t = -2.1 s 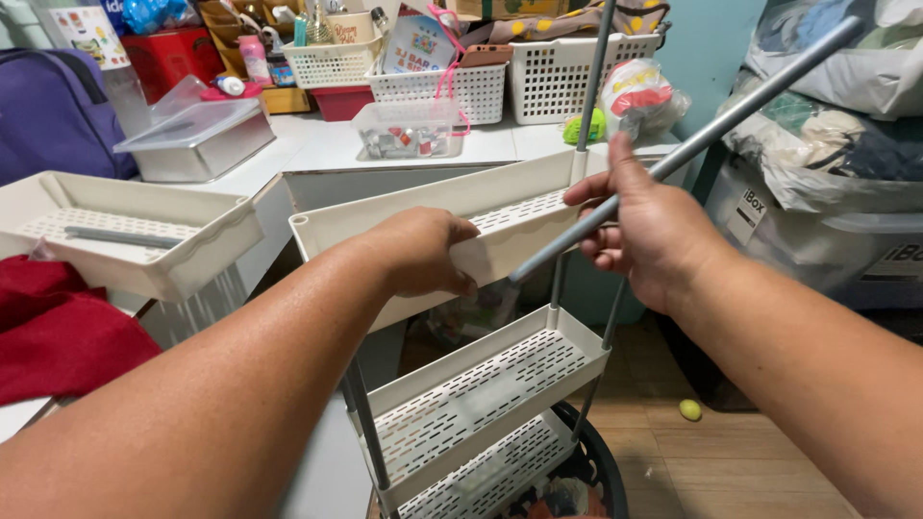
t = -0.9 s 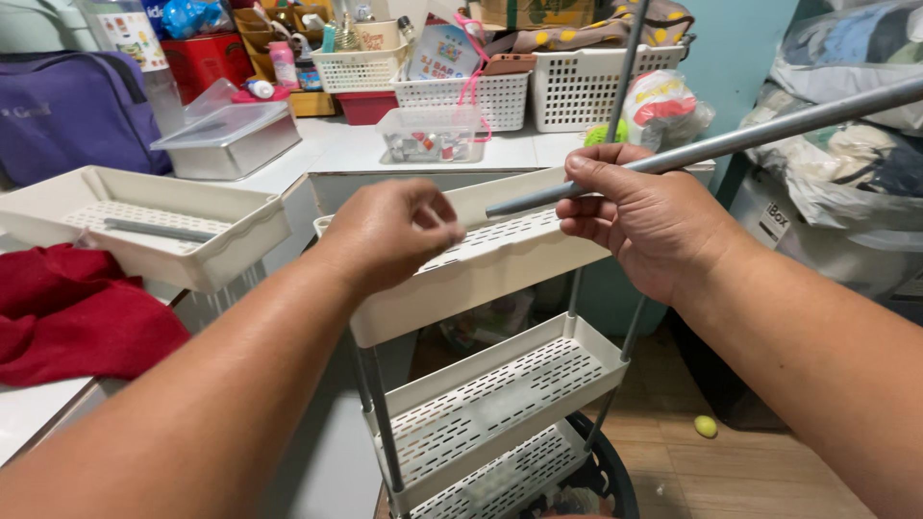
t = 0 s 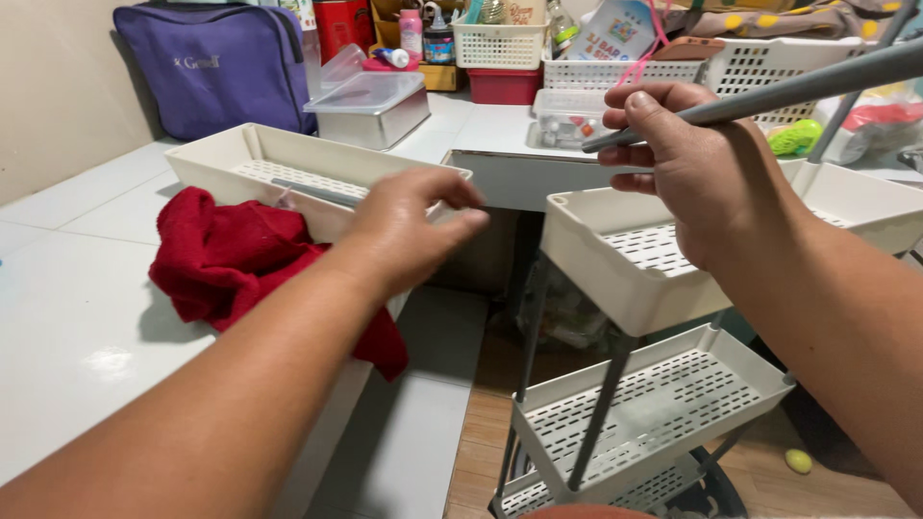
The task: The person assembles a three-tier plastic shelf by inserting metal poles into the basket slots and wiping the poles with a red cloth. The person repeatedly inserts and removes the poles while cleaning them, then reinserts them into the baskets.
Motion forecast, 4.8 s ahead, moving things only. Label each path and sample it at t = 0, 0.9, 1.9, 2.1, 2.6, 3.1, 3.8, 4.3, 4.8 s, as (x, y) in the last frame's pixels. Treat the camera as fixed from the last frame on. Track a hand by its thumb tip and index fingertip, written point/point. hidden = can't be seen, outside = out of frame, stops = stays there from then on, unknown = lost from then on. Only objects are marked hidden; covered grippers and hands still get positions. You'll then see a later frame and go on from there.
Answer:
gray metal pole: (757, 101) (695, 90) (802, 115) (775, 123) (777, 136) (778, 76) (642, 97) (537, 108) (516, 165)
red cloth: (245, 262) (378, 203) (517, 331) (543, 346) (530, 302) (528, 281) (514, 301) (515, 301) (481, 273)
left hand: (485, 219)/(475, 202) (398, 78)/(393, 81) (540, 181)/(528, 187) (555, 194)/(536, 192) (569, 133)/(549, 134) (537, 59)/(584, 75) (473, 144)/(481, 131) (528, 83)/(537, 96) (440, 62)/(466, 76)
right hand: (634, 100)/(613, 103) (599, 95)/(577, 106) (640, 166)/(622, 182) (637, 169)/(622, 188) (639, 174)/(619, 191) (664, 137)/(661, 129) (637, 133)/(614, 126) (537, 174)/(518, 144) (545, 223)/(520, 231)

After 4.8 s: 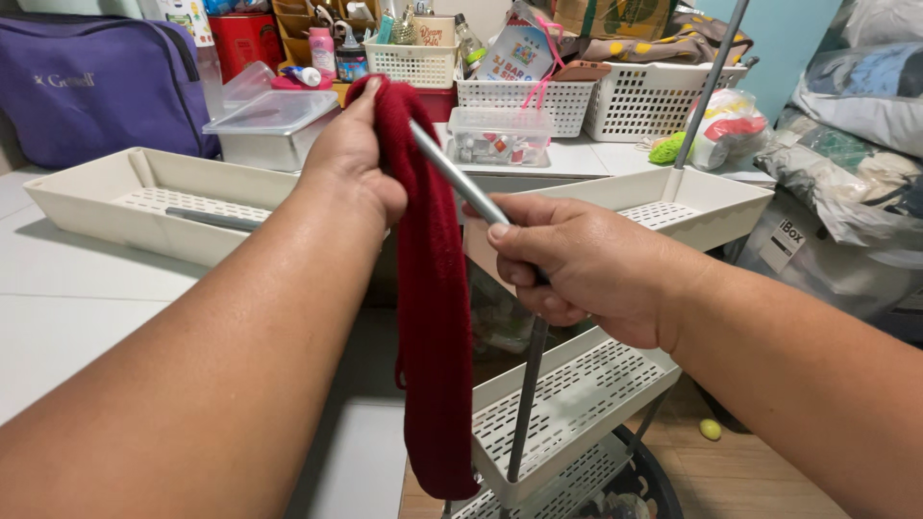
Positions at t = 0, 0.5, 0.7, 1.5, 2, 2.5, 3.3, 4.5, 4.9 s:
gray metal pole: (459, 182) (458, 204) (457, 197) (430, 122) (426, 121) (421, 109) (599, 81) (502, 197) (447, 155)
red cloth: (430, 288) (384, 310) (391, 302) (441, 282) (441, 288) (456, 306) (487, 337) (472, 322) (433, 283)
left hand: (374, 84)/(402, 97) (322, 134)/(336, 139) (312, 126)/(332, 130) (402, 96)/(425, 105) (402, 92)/(429, 102) (438, 100)/(461, 116) (529, 172)/(537, 196) (482, 128)/(487, 140) (399, 81)/(416, 95)
right hand: (493, 234)/(470, 243) (549, 220)/(540, 257) (552, 214)/(537, 238) (498, 161)/(498, 170) (500, 128)/(478, 169) (478, 173)/(498, 156) (596, 56)/(584, 92) (486, 202)/(516, 193) (491, 183)/(481, 214)

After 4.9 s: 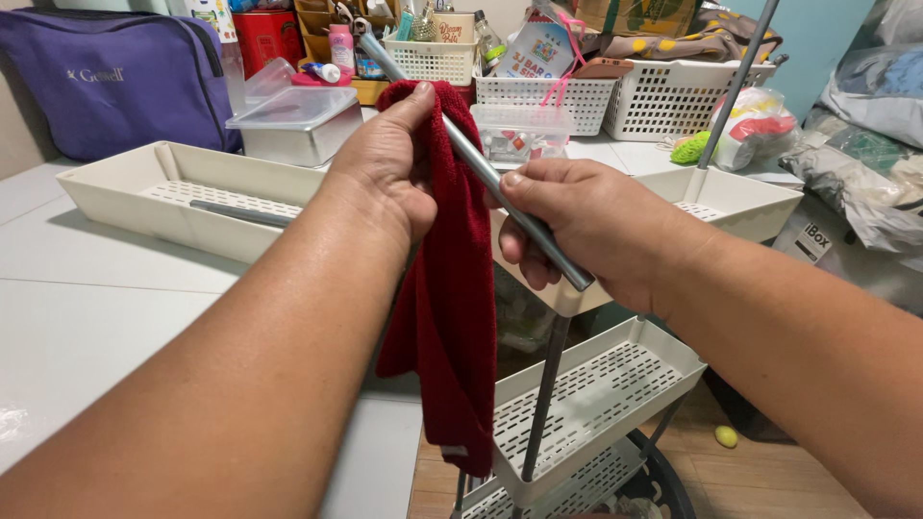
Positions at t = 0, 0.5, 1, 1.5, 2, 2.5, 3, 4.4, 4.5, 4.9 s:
gray metal pole: (469, 154) (435, 125) (454, 112) (559, 141) (631, 139) (672, 118) (585, 156) (563, 190) (574, 177) (592, 161)
red cloth: (451, 281) (451, 275) (473, 282) (457, 345) (505, 350) (499, 329) (543, 327) (520, 328) (525, 328) (555, 333)
left hand: (423, 81)/(439, 95) (408, 76)/(430, 90) (458, 98)/(477, 119) (543, 189)/(548, 196) (573, 213)/(588, 228) (505, 147)/(542, 163) (503, 142)/(526, 142) (532, 151)/(581, 190) (520, 133)/(582, 191) (543, 172)/(561, 177)
right hand: (513, 183)/(502, 214) (511, 208)/(501, 228) (515, 182)/(505, 223) (589, 89)/(580, 131) (645, 99)/(636, 132) (707, 64)/(676, 105) (555, 104)/(566, 122) (538, 145)/(539, 166) (546, 134)/(553, 155) (564, 104)/(569, 117)

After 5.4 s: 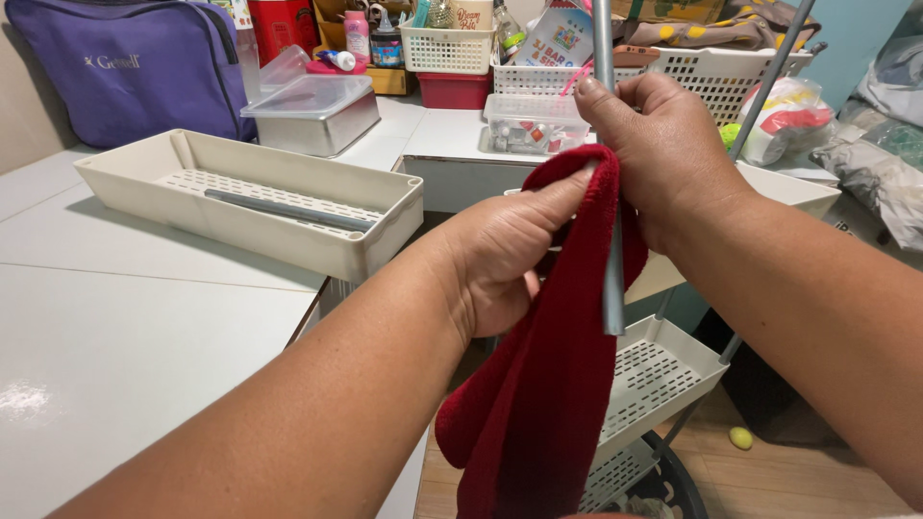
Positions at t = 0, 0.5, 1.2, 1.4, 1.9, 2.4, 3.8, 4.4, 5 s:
gray metal pole: (609, 156) (549, 151) (485, 134) (494, 110) (490, 117) (643, 108) (597, 149) (592, 151) (604, 159)
red cloth: (555, 346) (530, 327) (514, 310) (514, 309) (518, 325) (521, 338) (538, 345) (531, 339) (519, 348)
left hand: (606, 162)/(624, 218) (557, 143)/(585, 182) (502, 123)/(538, 138) (522, 115)/(563, 143) (531, 154)/(555, 171) (583, 187)/(602, 208) (588, 211)/(599, 213) (575, 200)/(592, 211) (570, 221)/(582, 234)
right hand: (587, 81)/(586, 101) (559, 121)/(558, 137) (522, 214)/(549, 230) (521, 190)/(537, 217) (544, 150)/(549, 166) (649, 48)/(650, 104) (592, 129)/(572, 154) (589, 144)/(576, 164) (612, 121)/(599, 159)

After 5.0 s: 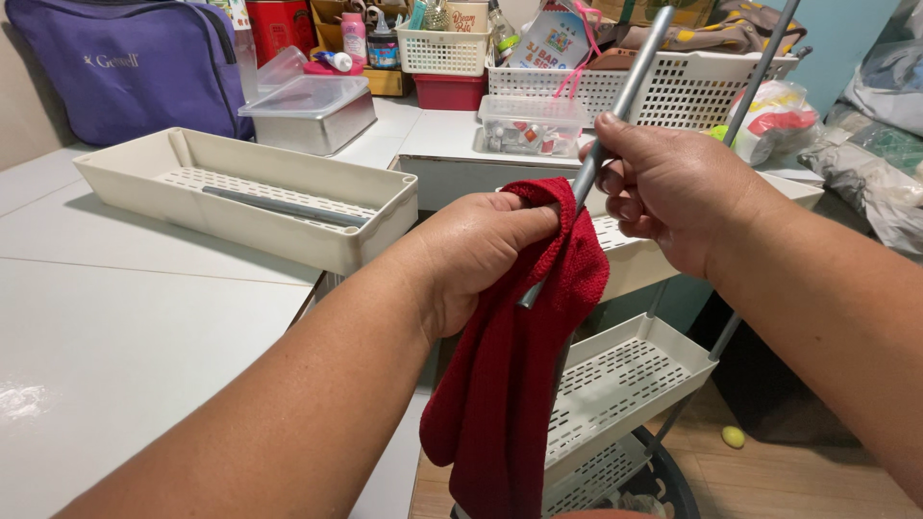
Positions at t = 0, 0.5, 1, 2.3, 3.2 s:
gray metal pole: (594, 159) (572, 183) (561, 233) (504, 202) (510, 237)
red cloth: (512, 346) (510, 347) (511, 339) (493, 328) (461, 298)
left hand: (562, 220)/(574, 233) (559, 202)/(574, 224) (570, 189)/(583, 218) (483, 156)/(513, 177) (432, 123)/(462, 137)
right hand: (602, 122)/(590, 159) (578, 137)/(574, 179) (573, 146)/(563, 172) (520, 209)/(531, 212) (536, 285)/(514, 244)

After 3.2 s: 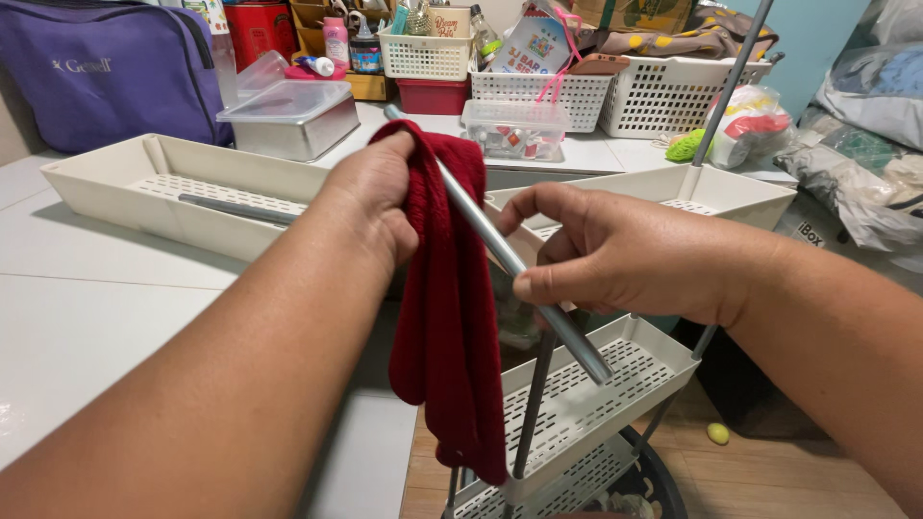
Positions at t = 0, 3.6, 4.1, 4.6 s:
gray metal pole: (493, 238) (466, 186) (487, 187) (489, 188)
right hand: (517, 285)/(497, 245) (607, 191)/(604, 197) (617, 186)/(616, 202) (621, 184)/(620, 222)

